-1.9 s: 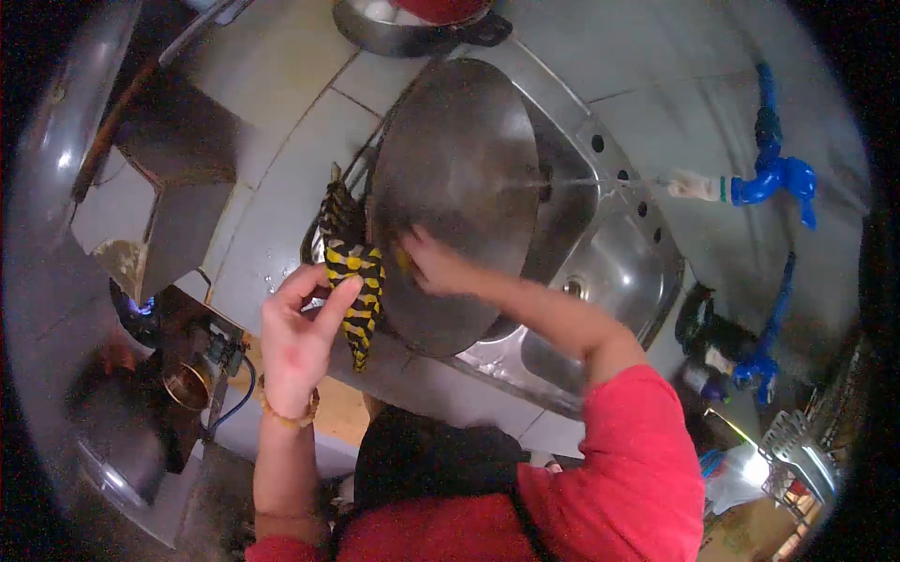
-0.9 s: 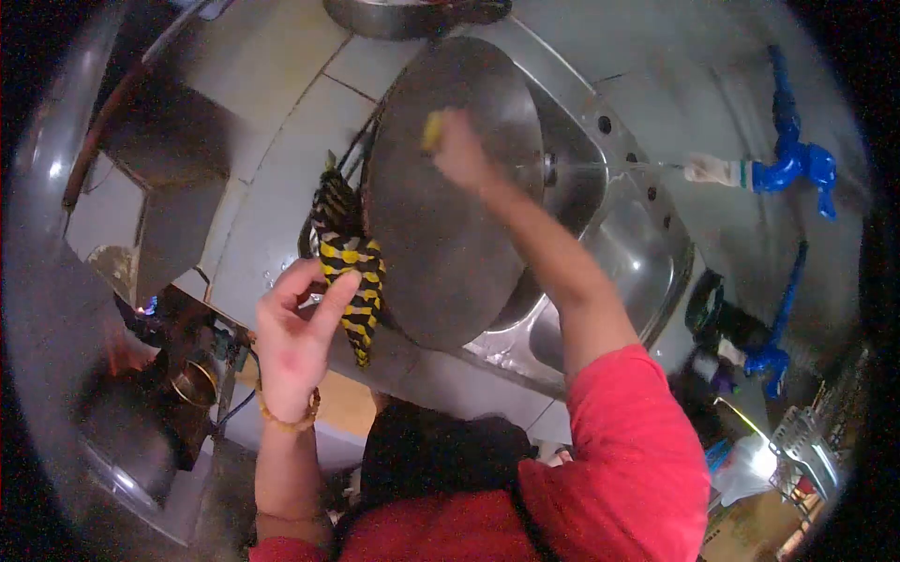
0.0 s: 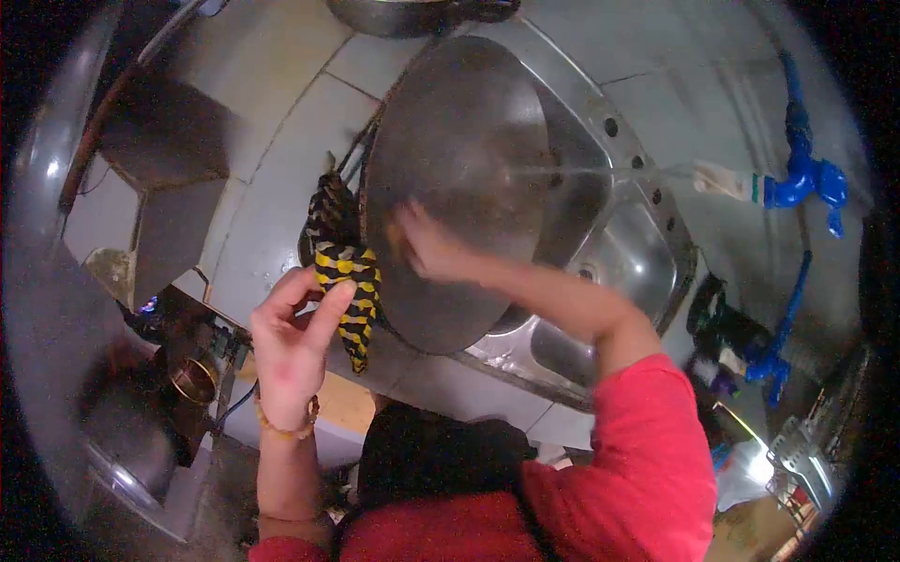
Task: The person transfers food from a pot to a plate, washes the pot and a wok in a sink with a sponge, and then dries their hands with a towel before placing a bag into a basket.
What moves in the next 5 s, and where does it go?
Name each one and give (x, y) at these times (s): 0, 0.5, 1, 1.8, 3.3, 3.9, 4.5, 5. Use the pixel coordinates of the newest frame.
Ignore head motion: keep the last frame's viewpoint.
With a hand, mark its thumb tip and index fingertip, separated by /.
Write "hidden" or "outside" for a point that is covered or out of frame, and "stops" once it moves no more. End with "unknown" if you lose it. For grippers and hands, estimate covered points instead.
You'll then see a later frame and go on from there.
yellow and black woven pot holder: (343, 267) (344, 265) (346, 269) (346, 268) (346, 269) (346, 268) (375, 326) (437, 361)
yellow sponge with scourer: (397, 236) (451, 255) (445, 74) (511, 116) (471, 203) (423, 123) (455, 246) (723, 344)
left hand: (350, 289)/(344, 273) (351, 289)/(345, 271) (353, 288)/(346, 274) (354, 288)/(347, 273) (353, 290)/(347, 273) (355, 293)/(349, 276) (359, 299)/(345, 275) (428, 356)/(389, 294)
right hand: (414, 243)/(394, 213) (466, 271)/(450, 244) (442, 84)/(464, 55) (516, 133)/(515, 117) (473, 209)/(472, 183) (428, 140)/(432, 114) (501, 264)/(478, 237) (740, 360)/(744, 346)

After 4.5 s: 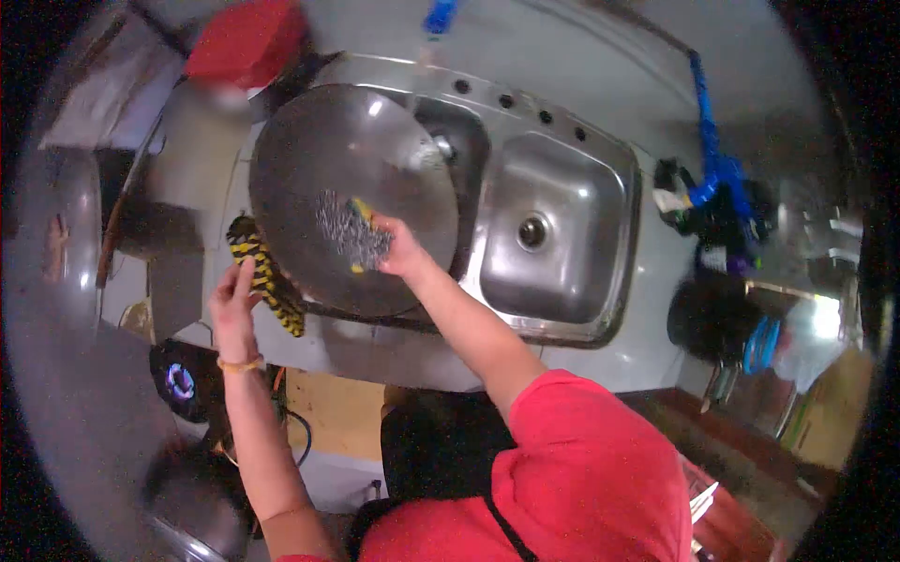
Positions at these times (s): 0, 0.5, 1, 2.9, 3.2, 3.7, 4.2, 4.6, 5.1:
yellow and black woven pot holder: (262, 274) (287, 276) (250, 310) (256, 311) (256, 311) (261, 311) (200, 322) (218, 279) (256, 283)
yellow sponge with scourer: (353, 232) (679, 203) stops
left hand: (246, 259)/(248, 257) (281, 273)/(263, 252) (220, 326)/(219, 314) (435, 67)/(426, 69) (401, 74)/(392, 73) (237, 301)/(218, 300) (216, 302)/(218, 287) (205, 261)/(219, 241) (249, 253)/(254, 255)
right hand: (365, 221)/(344, 211) (699, 203)/(695, 186) (593, 156)/(583, 154) (411, 66)/(397, 72) (386, 70)/(368, 79) (397, 81)/(395, 81) (391, 68)/(366, 83) (417, 50)/(375, 69) (408, 37)/(360, 61)

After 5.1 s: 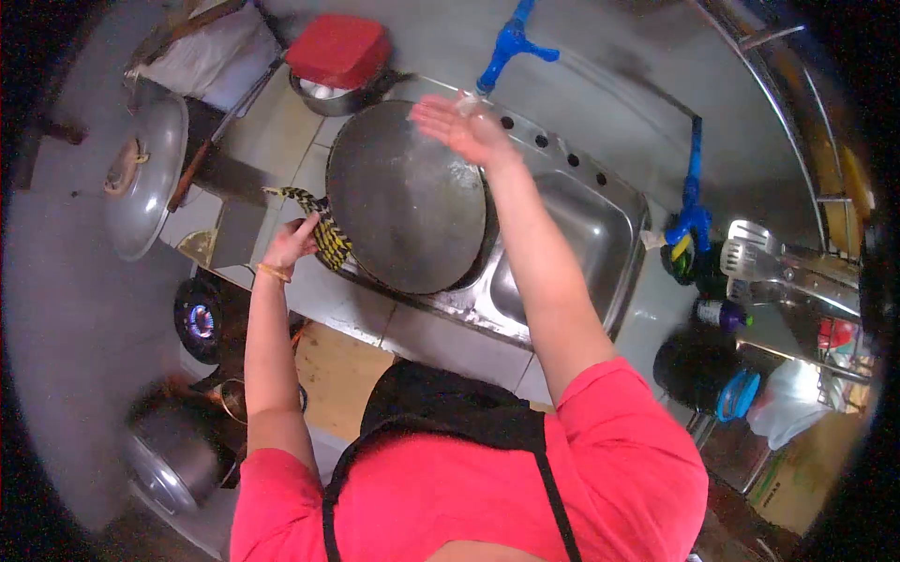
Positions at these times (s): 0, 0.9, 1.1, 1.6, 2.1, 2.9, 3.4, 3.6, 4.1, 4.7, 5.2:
large metal wok: (406, 197) (304, 198) (313, 183) (408, 238) (467, 254) (523, 191) (464, 177) (435, 195) (454, 227) (433, 169) (430, 235)
yellow and black woven pot holder: (325, 232) (180, 266) (158, 281) (249, 271) (310, 274) (368, 144) (345, 101) (304, 110) (298, 224) (286, 146) (263, 211)
left hand: (320, 213)/(320, 216) (132, 201)/(156, 182) (136, 208)/(152, 192) (224, 221)/(246, 218) (304, 246)/(319, 245) (357, 132)/(376, 128) (341, 76)/(340, 79) (307, 73)/(317, 83) (295, 194)/(310, 194) (275, 118)/(280, 125) (260, 177)/(275, 178)
right hand: (465, 86)/(430, 95) (435, 135)/(431, 147) (431, 116)/(434, 128) (523, 181)/(527, 177) (599, 171)/(601, 169) (635, 276)/(643, 274) (557, 228)/(564, 225) (541, 209)/(547, 206) (593, 165)/(596, 161) (565, 179)/(567, 168) (559, 198)/(560, 194)

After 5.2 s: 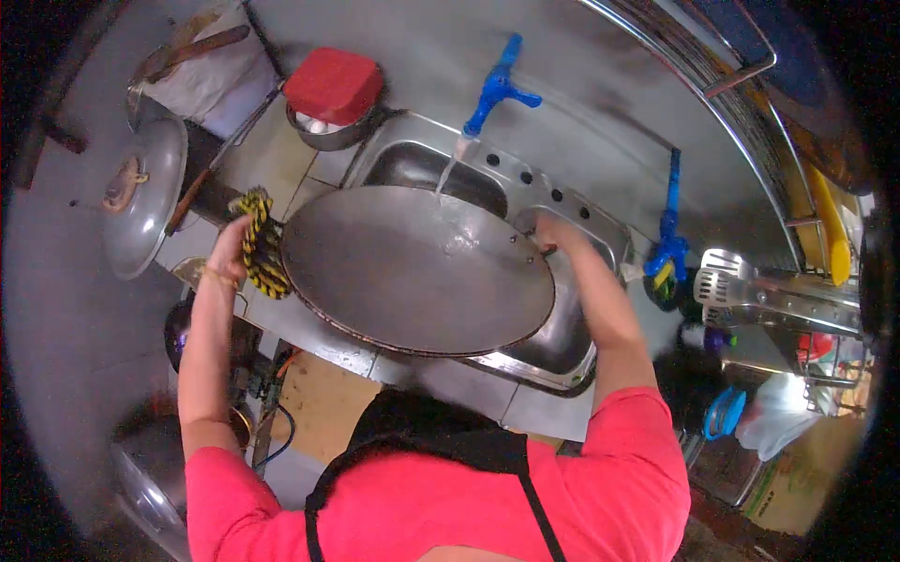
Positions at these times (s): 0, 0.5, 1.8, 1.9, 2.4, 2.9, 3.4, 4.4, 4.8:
large metal wok: (418, 270) (471, 242) (480, 254) (484, 244) (426, 212) (425, 256) (480, 226) (291, 164) (255, 255)
yellow and black woven pot holder: (262, 246) (333, 253) (343, 257) (347, 247) (314, 165) (271, 249) (343, 220) (100, 74) (92, 110)
left hand: (258, 211)/(272, 213) (324, 234)/(337, 230) (337, 235)/(350, 236) (341, 226)/(353, 226) (314, 135)/(303, 143) (268, 212)/(276, 220) (334, 200)/(351, 204) unknown
right hand: (542, 234)/(543, 230) (610, 204)/(613, 193) (629, 190)/(630, 174) (636, 208)/(640, 190) (539, 243)/(541, 239) (554, 202)/(557, 200) (632, 237)/(641, 227) (442, 165)/(432, 159) (519, 117)/(533, 88)

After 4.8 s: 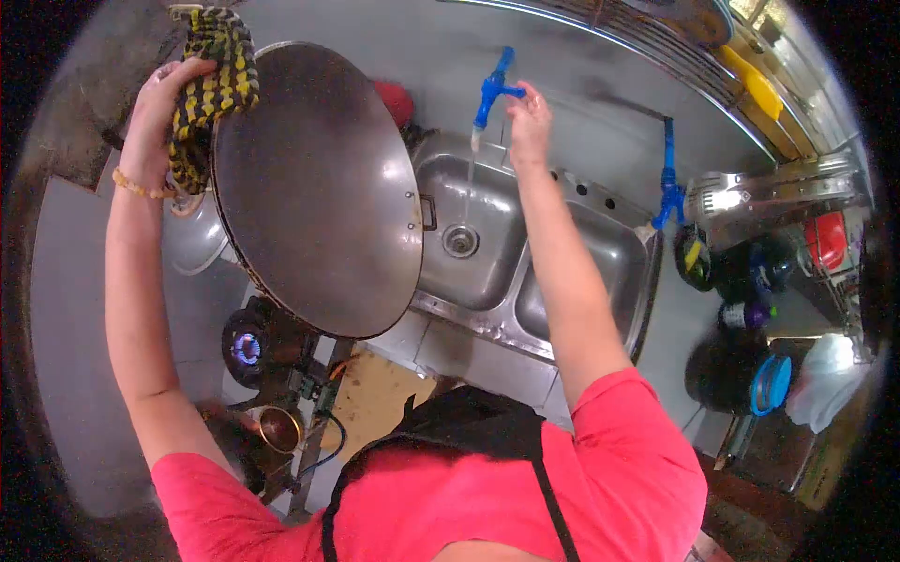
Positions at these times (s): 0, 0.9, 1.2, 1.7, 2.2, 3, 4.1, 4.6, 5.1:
large metal wok: (318, 190) (331, 278) (324, 305) (346, 301) (408, 337) (289, 377) (209, 350) (226, 350) (228, 354)
yellow and black woven pot holder: (214, 87) (294, 167) (303, 209) (352, 207) (412, 206) (177, 438) (200, 401) (226, 404) (225, 406)
left hand: (207, 57)/(206, 63) (302, 88)/(281, 88) (324, 142)/(291, 132) (360, 161)/(332, 143) (416, 244)/(364, 187) (177, 443)/(176, 435) (192, 400)/(194, 398) (219, 406)/(219, 404) (217, 406)/(219, 408)
right hand: (511, 104)/(519, 80) (411, 240)/(396, 255) (394, 251)/(379, 266) (408, 258)/(394, 272) (423, 282)/(397, 288) (370, 280)/(373, 295) (198, 283)/(213, 279) (202, 291)/(221, 283) (209, 293)/(228, 284)

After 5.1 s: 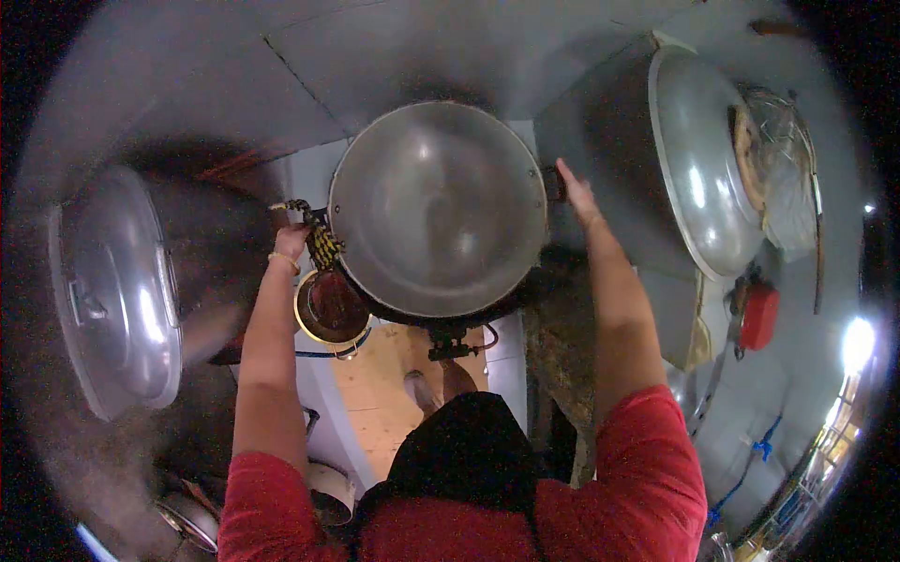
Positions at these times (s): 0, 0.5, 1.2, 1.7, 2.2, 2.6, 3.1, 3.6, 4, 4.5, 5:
large metal wok: (437, 209) (438, 212) (433, 212) (434, 212) (437, 214) (433, 214) (405, 245) (405, 245) (405, 245) hidden hidden
yellow and black woven pot holder: (322, 239) (318, 243) (319, 243) (319, 244) (318, 243) (319, 241) (338, 329) (382, 537) outside outside outside
left hand: (311, 226)/(304, 223) (304, 228)/(302, 222) (309, 230)/(308, 231) (309, 226)/(306, 225) (308, 233)/(300, 232) (306, 231)/(300, 231) (333, 357)/(330, 350) (378, 538)/(373, 534) outside (574, 496)/(576, 492) (511, 547)/(513, 541)
right hand: (561, 159)/(567, 173) (543, 174)/(554, 175) (476, 220)/(468, 210) (498, 207)/(501, 195) (554, 176)/(558, 175) (547, 174)/(556, 170) (412, 378)/(401, 341) (373, 529)/(351, 532) outside outside outside

